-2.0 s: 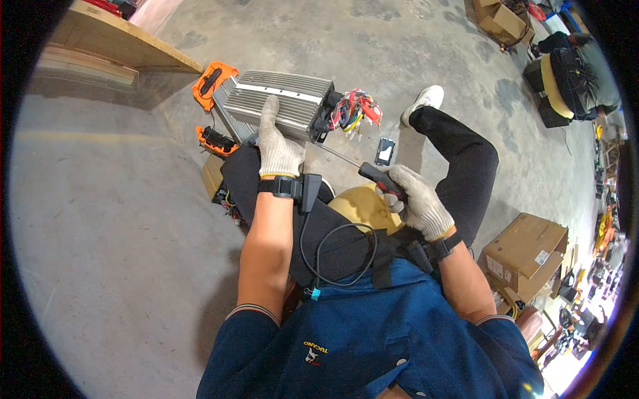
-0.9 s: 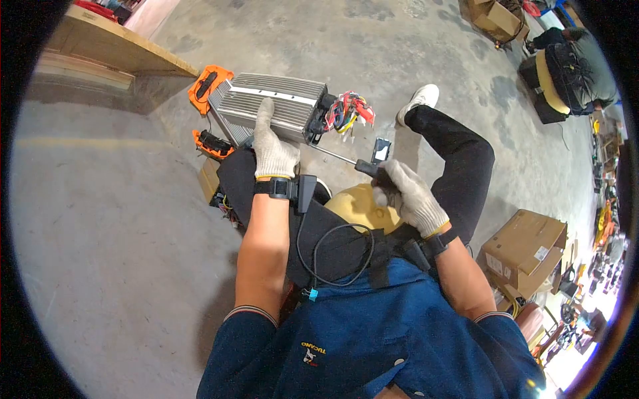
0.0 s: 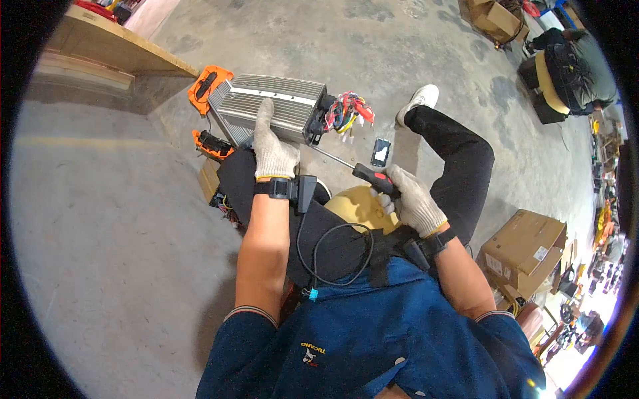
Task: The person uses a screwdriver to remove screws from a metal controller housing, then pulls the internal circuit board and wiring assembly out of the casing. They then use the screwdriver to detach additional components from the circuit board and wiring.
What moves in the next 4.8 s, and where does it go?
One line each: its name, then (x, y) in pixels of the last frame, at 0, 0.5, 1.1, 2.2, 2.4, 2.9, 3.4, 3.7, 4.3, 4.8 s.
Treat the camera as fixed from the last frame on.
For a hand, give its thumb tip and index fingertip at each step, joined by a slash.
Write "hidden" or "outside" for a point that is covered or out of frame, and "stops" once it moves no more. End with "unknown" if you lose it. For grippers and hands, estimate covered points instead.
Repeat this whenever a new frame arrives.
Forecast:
finned metal controller with wires: (273, 107) (274, 107) (275, 108) (274, 108) (276, 107) (282, 105) (289, 101) stops
black and red screwdriver: (365, 174) (369, 170) (371, 171) (385, 163) (389, 148) (421, 122) (407, 132) (404, 132) (403, 134) (400, 140)
right hand: (385, 179)/(376, 176) (392, 163)/(383, 163) (392, 171)/(381, 169) (408, 170)/(399, 159) (416, 155)/(405, 144) (447, 135)/(437, 124) (430, 139)/(420, 129) (426, 138)/(416, 131) (430, 138)/(417, 135) (426, 141)/(411, 142)

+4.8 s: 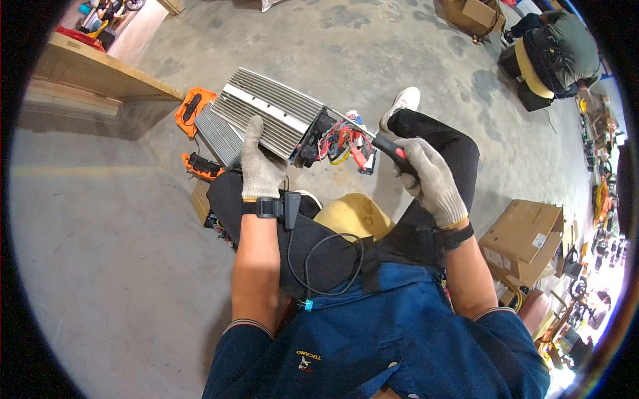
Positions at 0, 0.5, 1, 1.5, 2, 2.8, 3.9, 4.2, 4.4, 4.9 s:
right hand: (409, 143)/(395, 147) (409, 141)/(394, 143) (411, 142)/(398, 141) (413, 140)/(401, 138) (412, 139)/(400, 137) (411, 143)/(401, 137) (413, 141)/(402, 135) (405, 148)/(396, 143) (412, 142)/(398, 143) (406, 156)/(394, 150)

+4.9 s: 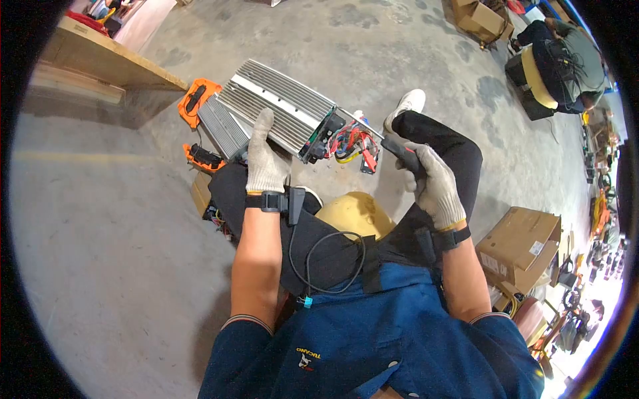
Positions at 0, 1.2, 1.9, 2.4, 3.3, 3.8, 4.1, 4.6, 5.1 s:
finned metal controller with wires: (281, 107) (278, 108) (276, 109) (274, 108) (279, 116) (278, 117) (280, 109) (311, 90) (297, 100)
black and red screwdriver: (392, 146) (397, 151) (415, 166) (409, 164) (404, 173) (404, 170) (382, 173) (374, 181) (402, 132)
left hand: (271, 111)/(274, 103) (268, 112)/(272, 105) (267, 113)/(273, 106) (268, 113)/(270, 107) (261, 113)/(271, 107) (256, 113)/(270, 105) (261, 113)/(272, 104) (298, 143)/(312, 107) (310, 151)/(295, 110)
right hand: (414, 158)/(402, 151) (417, 158)/(408, 149) (435, 166)/(423, 164) (418, 175)/(407, 170) (409, 169)/(401, 176) (404, 170)/(397, 174) (375, 177)/(371, 171) (388, 152)/(355, 158) (407, 165)/(371, 159)

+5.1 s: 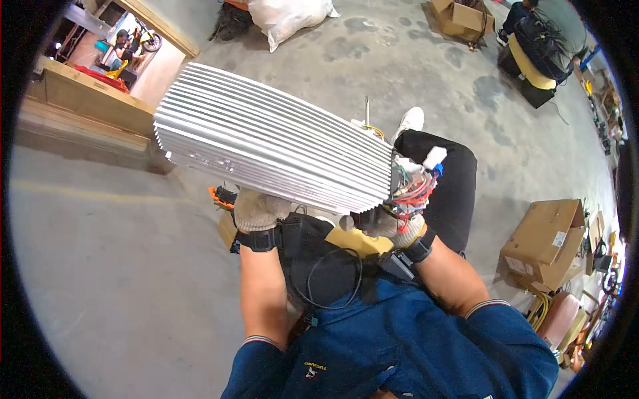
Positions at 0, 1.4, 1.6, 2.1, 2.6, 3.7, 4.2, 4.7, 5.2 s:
finned metal controller with wires: (277, 140) (301, 151) (306, 157) (310, 162) (293, 155) (293, 161) stops
black and red screwdriver: (367, 150) (394, 162) (389, 163) (380, 155) (393, 174) (364, 193) (363, 195) (367, 196) (373, 193)
left hand: (294, 179)/(279, 148) (273, 167)/(291, 150) (294, 165)/(303, 154) (301, 159)/(307, 153) (289, 146)/(293, 145) (290, 152)/(293, 151) stops
right hand: (378, 177)/(345, 178) (366, 190)/(358, 143) (364, 185)/(356, 146) (366, 153)/(361, 159) (393, 185)/(391, 174) (373, 206)/(370, 190) (373, 199)/(369, 191) (378, 198)/(373, 194) (384, 197)/(378, 190)

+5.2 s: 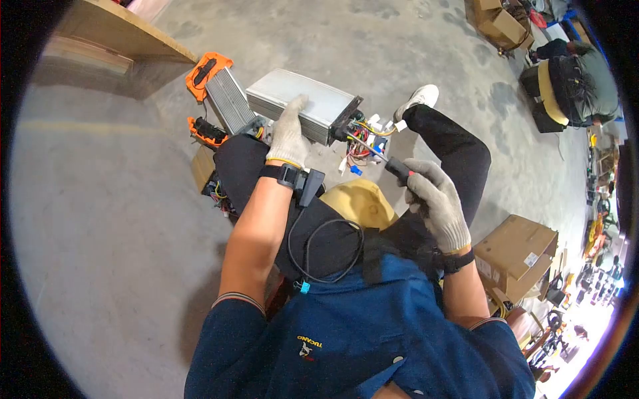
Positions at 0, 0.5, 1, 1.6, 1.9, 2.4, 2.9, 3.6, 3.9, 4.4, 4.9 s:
right hand: (411, 177)/(402, 166) (404, 177)/(394, 167) (403, 174)/(392, 166) (397, 179)/(387, 176) (413, 166)/(401, 160) (417, 163)/(407, 158) (407, 175)/(401, 166) (420, 160)/(410, 154) (412, 166)/(405, 160) (418, 162)/(408, 156) (416, 167)/(408, 157)

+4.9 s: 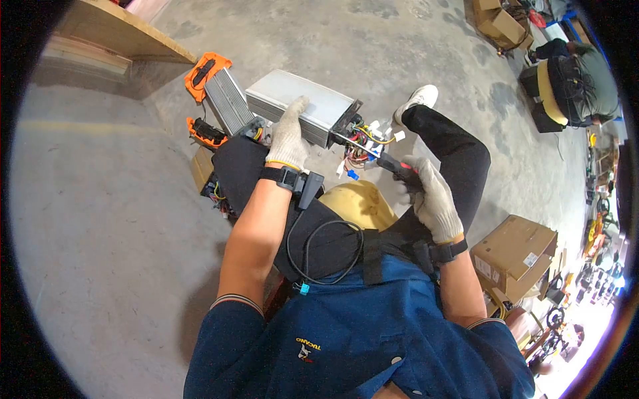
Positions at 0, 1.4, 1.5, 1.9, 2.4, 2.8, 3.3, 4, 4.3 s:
black and red screwdriver: (389, 164) (390, 164) (391, 162) (392, 162) (392, 162) (391, 163) (392, 163) (401, 158) (419, 140)
right hand: (415, 168)/(407, 157) (410, 168)/(402, 161) (416, 161)/(404, 157) (417, 161)/(406, 156) (424, 158)/(411, 153) (419, 163)/(408, 157) (410, 174)/(405, 160) (423, 165)/(406, 157) (406, 154)/(402, 137)

